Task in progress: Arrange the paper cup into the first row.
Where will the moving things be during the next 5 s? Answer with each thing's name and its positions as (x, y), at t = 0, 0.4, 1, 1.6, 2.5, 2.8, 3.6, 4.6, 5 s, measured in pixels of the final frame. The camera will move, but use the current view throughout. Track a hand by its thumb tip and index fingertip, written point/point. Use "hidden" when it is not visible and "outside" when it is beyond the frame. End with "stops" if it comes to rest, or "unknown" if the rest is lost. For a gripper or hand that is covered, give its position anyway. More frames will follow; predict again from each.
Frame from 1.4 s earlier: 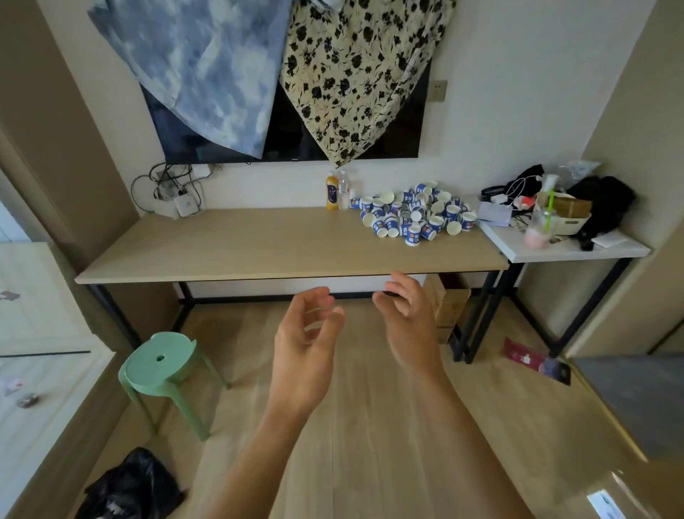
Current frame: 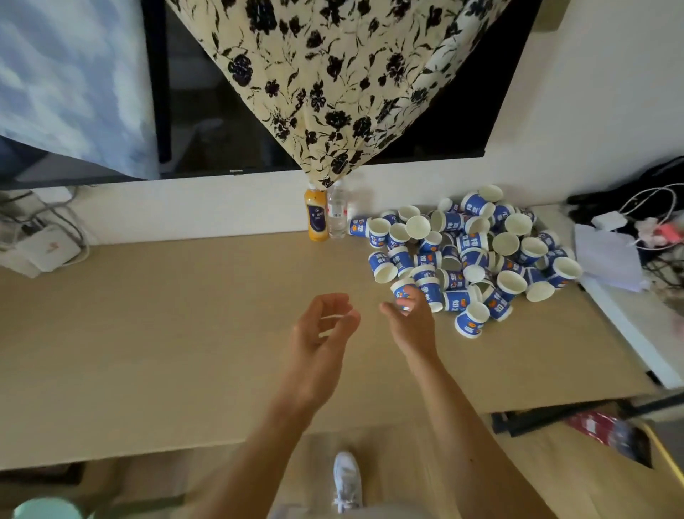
blue and white paper cup: (403, 289) (403, 289) (395, 292) (351, 294) (310, 271) (298, 277) (226, 273) (83, 258) (82, 254)
blue and white paper cup: (382, 266) (382, 266) (382, 266) (382, 266) (382, 266) (373, 271) (269, 277) (150, 259) (118, 266)
left hand: (356, 315)/(357, 303) (359, 278)/(360, 275) (335, 262)/(338, 263) (345, 305)/(328, 281) (326, 285)/(310, 261) (316, 290)/(299, 268) (237, 287)/(230, 264) (93, 263)/(79, 251) (93, 261)/(74, 250)
right hand: (383, 305)/(401, 290) (388, 299)/(413, 276) (384, 307)/(403, 280) (348, 295)/(362, 266) (367, 275)/(389, 260) (368, 290)/(380, 267) (255, 282)/(275, 248) (130, 262)/(155, 247) (99, 269)/(129, 258)

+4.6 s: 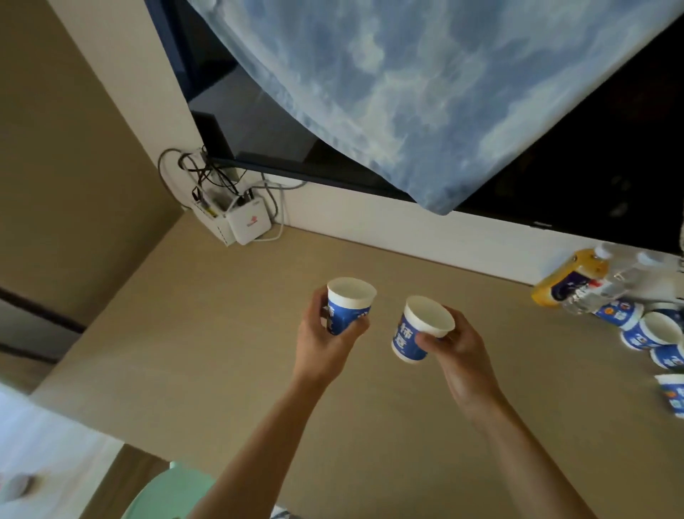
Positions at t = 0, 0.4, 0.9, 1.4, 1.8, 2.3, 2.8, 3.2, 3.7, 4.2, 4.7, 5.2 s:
blue and white paper cup: (348, 305) (298, 254) (305, 232) stops
blue and white paper cup: (420, 329) (352, 299) (339, 285) (334, 279) (337, 279) (331, 240) stops
left hand: (365, 322)/(343, 292) (309, 268)/(291, 247) (313, 243)/(299, 228) (317, 242)/(304, 224) (316, 241)/(299, 224) (296, 271)/(285, 260) (291, 277)/(284, 270) (297, 287)/(288, 274) (362, 299)/(356, 287) (563, 431)/(553, 408) outside outside
right hand: (417, 342)/(424, 310) (345, 309)/(363, 292) (331, 297)/(349, 282) (325, 292)/(346, 279) (328, 293)/(347, 275) (322, 250)/(340, 236) (325, 247)/(345, 231) (330, 257)/(350, 239) (387, 300)/(417, 285) (563, 408)/(598, 391) outside outside

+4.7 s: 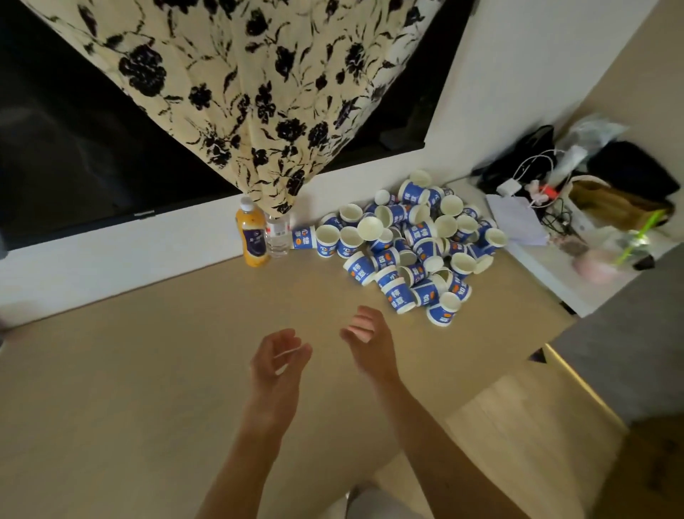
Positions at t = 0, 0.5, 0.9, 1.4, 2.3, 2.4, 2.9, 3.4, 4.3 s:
blue and white paper cup: (390, 279) (390, 279) (384, 276) (379, 299) (281, 297) (256, 293) (117, 337) (24, 347) (16, 321)
blue and white paper cup: (401, 297) (397, 309) (394, 317) (391, 327) (269, 352) (236, 359) (60, 424) outside outside
left hand: (310, 346)/(299, 335) (352, 332)/(345, 323) (351, 332)/(341, 323) (361, 341)/(354, 330) (291, 355)/(260, 337) (260, 369)/(223, 353) (103, 420)/(45, 423) (9, 462)/outside outside
right hand: (340, 334)/(356, 313) (380, 300)/(397, 269) (377, 302)/(390, 264) (374, 312)/(389, 290) (279, 302)/(272, 286) (254, 297)/(251, 281) (114, 352)/(127, 318) (19, 368)/(38, 335) (10, 345)/(30, 311)

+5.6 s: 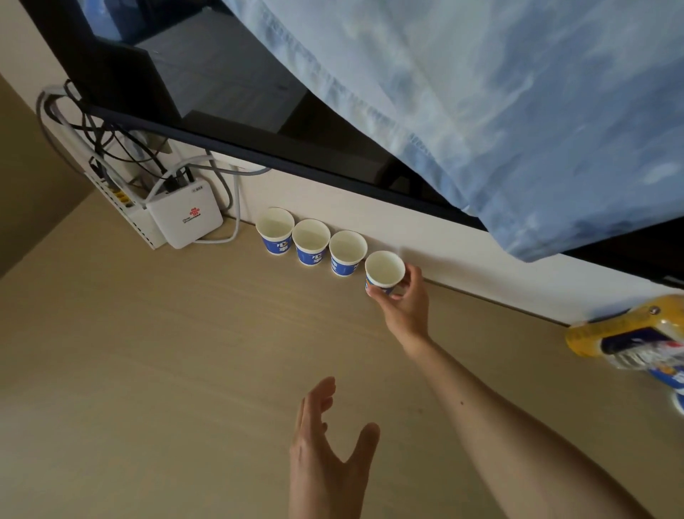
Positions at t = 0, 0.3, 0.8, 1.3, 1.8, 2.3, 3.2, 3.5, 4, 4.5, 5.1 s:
blue and white paper cup: outside outside outside outside outside outside outside outside outside outside (607, 477)
left hand: (379, 434)/(342, 381) (366, 448)/(333, 391) (359, 455)/(325, 401) (549, 508)/(524, 450) outside outside outside outside outside outside outside
right hand: (368, 287)/(393, 271) (368, 281)/(392, 270) (376, 296)/(404, 274) outside/(599, 499) outside outside outside outside outside outside (596, 513)/(616, 462)

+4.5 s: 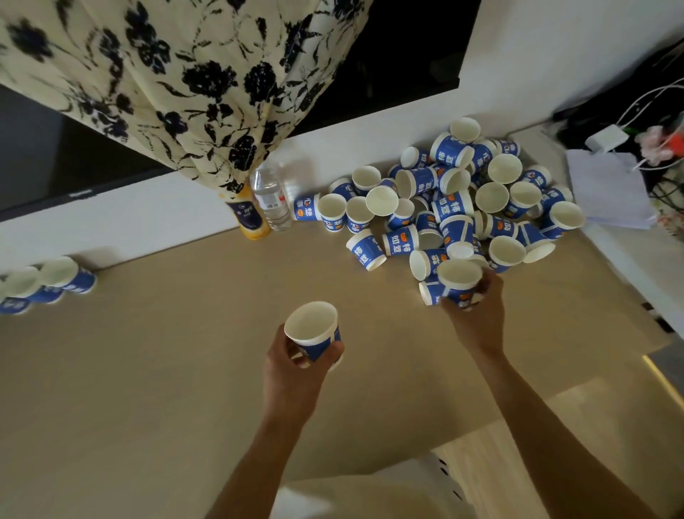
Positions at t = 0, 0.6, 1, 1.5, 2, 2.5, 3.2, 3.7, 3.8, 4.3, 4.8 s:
blue and white paper cup: (315, 333) (78, 383) (12, 387) outside outside (39, 337) (124, 258) (131, 256) stops
blue and white paper cup: (460, 281) (181, 317) (105, 296) (97, 266) stops
blue and white paper cup: (481, 283) (481, 283) (481, 283) (481, 283) (481, 283) (481, 283) (481, 283) (481, 283) (481, 283) (481, 283) (434, 301)
left hand: (342, 350)/(315, 317) (120, 382)/(81, 369) (52, 387)/(15, 378) (33, 383)/outside (32, 378)/(1, 367) (64, 343)/(27, 331) (85, 356)/(50, 342) (73, 360)/(38, 345) (75, 361)/(41, 345) (167, 346)/(148, 320) (286, 362)/(269, 328)
right hand: (443, 299)/(473, 273) (179, 341)/(186, 305) (102, 320)/(112, 288) (95, 286)/(104, 259) (98, 287)/(99, 258) (51, 348)/(69, 325) (123, 277)/(136, 257) (128, 276)/(144, 251) (138, 282)/(157, 253) (265, 324)/(276, 295) (411, 357)/(426, 314)

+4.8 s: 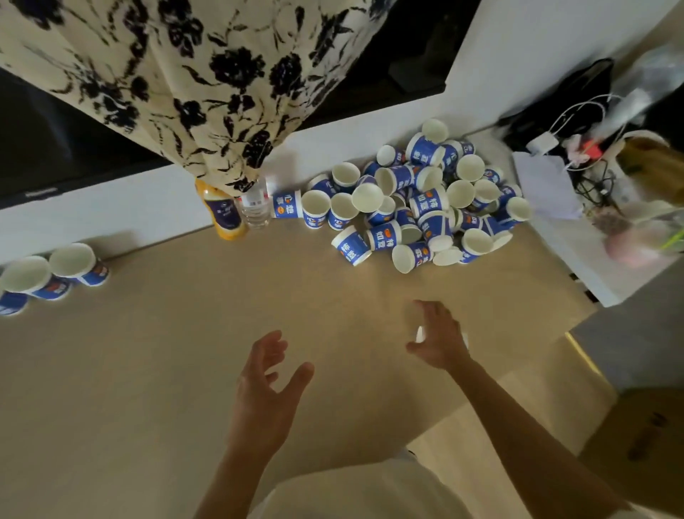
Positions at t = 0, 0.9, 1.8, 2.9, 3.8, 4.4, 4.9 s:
blue and white paper cup: (379, 355) (368, 340) (219, 304) (114, 252) stops
blue and white paper cup: (425, 336) (334, 353) (202, 376) (84, 426) outside outside outside
left hand: (308, 367)/(284, 334) (360, 378)/(339, 331) (202, 403)/(155, 377) (52, 450)/outside outside outside outside
right hand: (406, 346)/(415, 304) (349, 375)/(340, 312) (222, 325)/(241, 284) (114, 271)/(128, 241) (62, 412)/(76, 368) outside outside

